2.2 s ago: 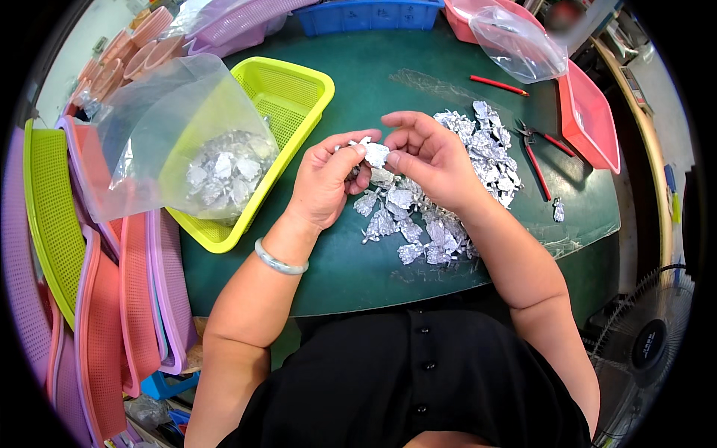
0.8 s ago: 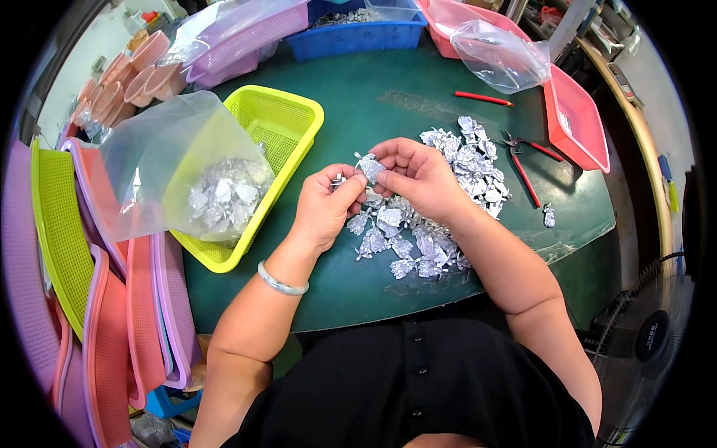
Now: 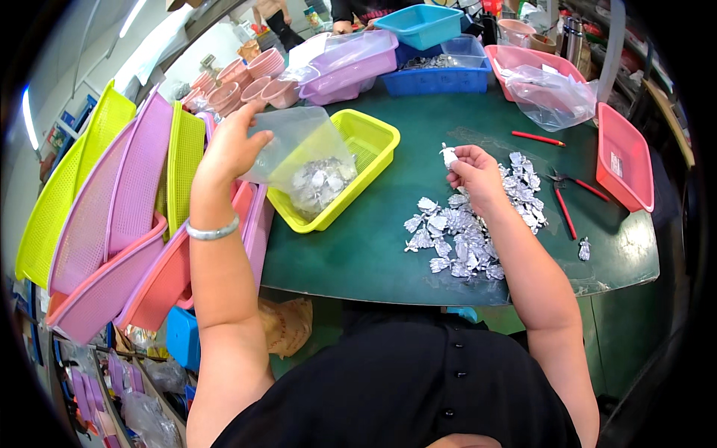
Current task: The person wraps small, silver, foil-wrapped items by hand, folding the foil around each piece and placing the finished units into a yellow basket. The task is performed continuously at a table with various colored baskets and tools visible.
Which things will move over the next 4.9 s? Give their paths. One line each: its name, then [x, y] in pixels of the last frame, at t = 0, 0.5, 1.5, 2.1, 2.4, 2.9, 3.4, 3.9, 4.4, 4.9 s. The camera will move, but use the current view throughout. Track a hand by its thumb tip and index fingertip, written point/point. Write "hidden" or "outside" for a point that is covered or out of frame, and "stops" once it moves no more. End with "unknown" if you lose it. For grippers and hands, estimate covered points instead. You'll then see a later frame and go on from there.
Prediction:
small silver figure piece: [449, 157] [448, 154] [450, 148] [441, 146] [451, 151] [439, 168] [432, 172] stops
left hand: [260, 125]/[259, 104] [156, 336]/[174, 357] [337, 393]/[354, 402] [224, 250]/[242, 270] [427, 163]/[426, 165] [434, 174]/[434, 178] [435, 179]/[434, 186] [432, 180]/[429, 188] [433, 178]/[437, 184] [425, 172]/[434, 160]
right hand: [452, 163]/[451, 154] [450, 160]/[450, 151] [449, 154]/[449, 146] [447, 150]/[445, 143] [455, 158]/[454, 148] [448, 176]/[444, 163] [447, 181]/[448, 160] [461, 162]/[480, 120] [448, 180]/[445, 151] [452, 175]/[448, 149]

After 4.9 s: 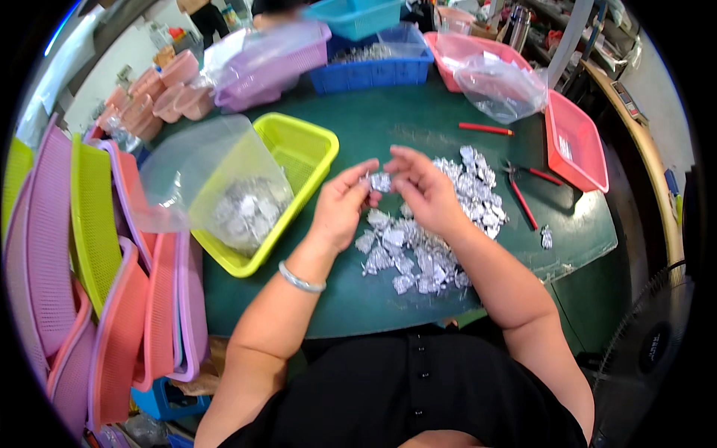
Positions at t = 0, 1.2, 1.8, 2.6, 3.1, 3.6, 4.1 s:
small silver figure piece: [380, 181] [398, 159] [409, 144] stops
small silver figure piece: hidden hidden hidden [410, 188] [394, 185] [388, 186] [386, 186]
left hand: [368, 182]/[376, 165] [360, 175]/[366, 170] [363, 178]/[370, 175] [365, 179]/[373, 177] [378, 183]/[386, 183] [374, 182]/[382, 186] [372, 183]/[378, 184]
right hand: [401, 182]/[394, 153] [409, 162]/[406, 143] [436, 146]/[426, 130] [414, 191]/[395, 171] [399, 173]/[388, 150] [405, 179]/[392, 158] [403, 193]/[392, 164]

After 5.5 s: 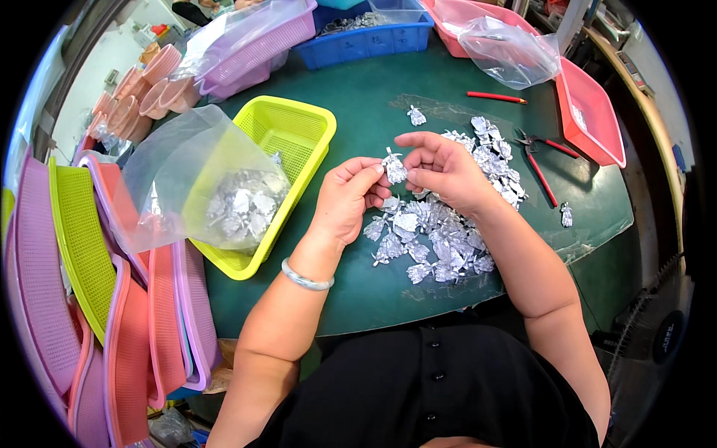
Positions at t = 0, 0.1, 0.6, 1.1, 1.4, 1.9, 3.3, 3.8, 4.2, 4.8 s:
small silver figure piece: [394, 168] [394, 167] [385, 170] [379, 175] [371, 188] [384, 204] hidden hidden hidden hidden
small silver figure piece: hidden hidden hidden hidden hidden [413, 191] [395, 179] [394, 170] stops
left hand: [377, 166]/[385, 166] [376, 166]/[384, 164] [367, 155]/[387, 149] [363, 155]/[383, 152] [371, 163]/[384, 163] [396, 182]/[398, 184] [384, 167]/[384, 169] [374, 163]/[376, 165] [371, 159]/[373, 163] [372, 159]/[379, 155]
right hand: [411, 175]/[399, 146] [410, 175]/[398, 144] [417, 165]/[407, 139] [435, 168]/[421, 148] [434, 160]/[419, 139] [410, 179]/[398, 155] [404, 180]/[392, 161] [406, 182]/[393, 153] [408, 174]/[391, 154] [407, 173]/[392, 155]

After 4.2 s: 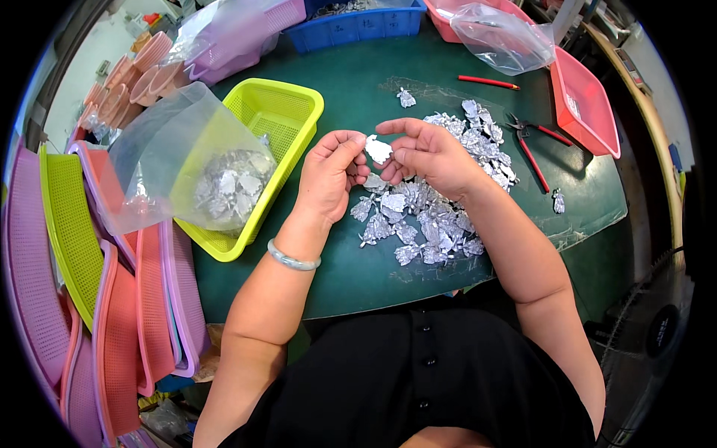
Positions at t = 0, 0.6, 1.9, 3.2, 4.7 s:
small silver figure piece: [378, 149] [378, 152] [358, 163] [365, 172] [366, 162]
small silver figure piece: hidden hidden [407, 166] [385, 142] [374, 148]
left hand: [359, 138]/[361, 142] [359, 137]/[367, 134] [352, 137]/[364, 138] [374, 147]/[378, 149] [356, 133]/[375, 129]
right hand: [396, 153]/[379, 134] [395, 152]/[380, 134] [419, 166]/[393, 141] [401, 150]/[390, 115] [400, 147]/[390, 119]

